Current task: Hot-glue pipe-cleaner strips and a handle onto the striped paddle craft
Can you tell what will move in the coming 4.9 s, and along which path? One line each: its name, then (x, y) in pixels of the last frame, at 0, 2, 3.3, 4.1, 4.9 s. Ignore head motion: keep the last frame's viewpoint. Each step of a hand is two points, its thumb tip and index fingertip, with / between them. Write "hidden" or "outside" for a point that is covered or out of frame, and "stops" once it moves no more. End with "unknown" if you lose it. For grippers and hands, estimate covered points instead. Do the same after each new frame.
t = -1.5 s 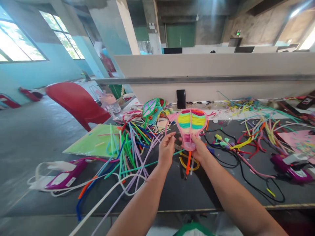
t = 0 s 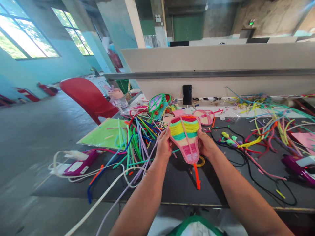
rainbow-striped paddle with orange handle: (186, 136) (185, 134) (178, 125) (176, 123) (175, 122)
pink and cream paddle: (204, 117) (204, 117) (204, 114) (228, 96) (219, 108)
right hand: (197, 131)/(192, 129) (200, 129)/(193, 128) (208, 120)/(205, 119) (238, 108)/(242, 109) (230, 118)/(232, 119)

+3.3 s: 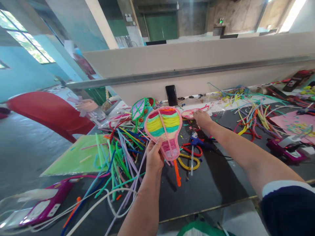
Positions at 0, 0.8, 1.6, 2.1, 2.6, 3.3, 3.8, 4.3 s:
pink and cream paddle: (191, 113) (211, 92) (204, 105) (204, 106) (203, 106) (204, 106) (201, 112) (204, 118)
right hand: (196, 119)/(194, 118) (222, 103)/(225, 104) (217, 114)/(219, 115) (215, 115)/(217, 115) (214, 115)/(216, 115) (217, 113)/(219, 113) (205, 121)/(204, 121) (200, 128)/(199, 129)

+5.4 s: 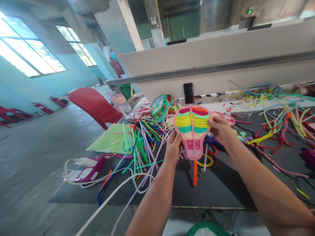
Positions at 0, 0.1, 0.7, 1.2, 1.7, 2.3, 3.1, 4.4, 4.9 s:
rainbow-striped paddle with orange handle: (193, 128) (192, 129) (178, 137) (192, 131) (203, 127) (221, 122) (213, 123) (168, 115) (146, 104)
left hand: (181, 132)/(183, 129) (179, 132)/(181, 129) (191, 138)/(195, 141) (192, 137)/(202, 142) (196, 138)/(198, 137) (203, 148)/(209, 148) (197, 140)/(197, 139) (171, 125)/(171, 126) (148, 106)/(147, 106)
right hand: (208, 122)/(207, 120) (207, 122)/(206, 120) (208, 119)/(205, 113) (208, 121)/(206, 118) (216, 117)/(216, 114) (230, 113)/(224, 108) (229, 114)/(224, 112) (225, 114)/(224, 112) (221, 115)/(218, 111)

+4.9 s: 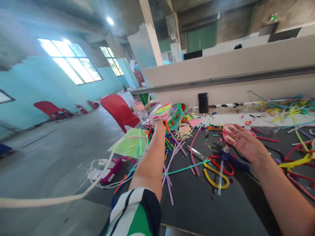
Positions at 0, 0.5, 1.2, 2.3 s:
left hand: (164, 114)/(162, 114) (165, 125)/(162, 124) (162, 124)/(160, 123) (173, 115)/(173, 116)
right hand: (240, 131)/(237, 125) (234, 133)/(232, 126) (229, 135)/(229, 129) (225, 137)/(224, 130)

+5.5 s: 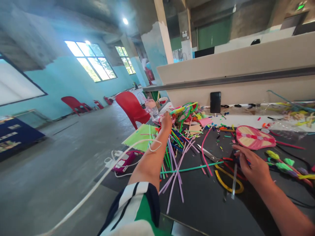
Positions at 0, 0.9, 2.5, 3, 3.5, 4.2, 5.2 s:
teal and yellow paddle with red dots: (183, 114) (205, 147) hidden (185, 110) stops
left hand: (171, 116)/(173, 114) (192, 137)/(198, 136) unknown
right hand: (241, 156)/(234, 146) (235, 166)/(226, 152) unknown

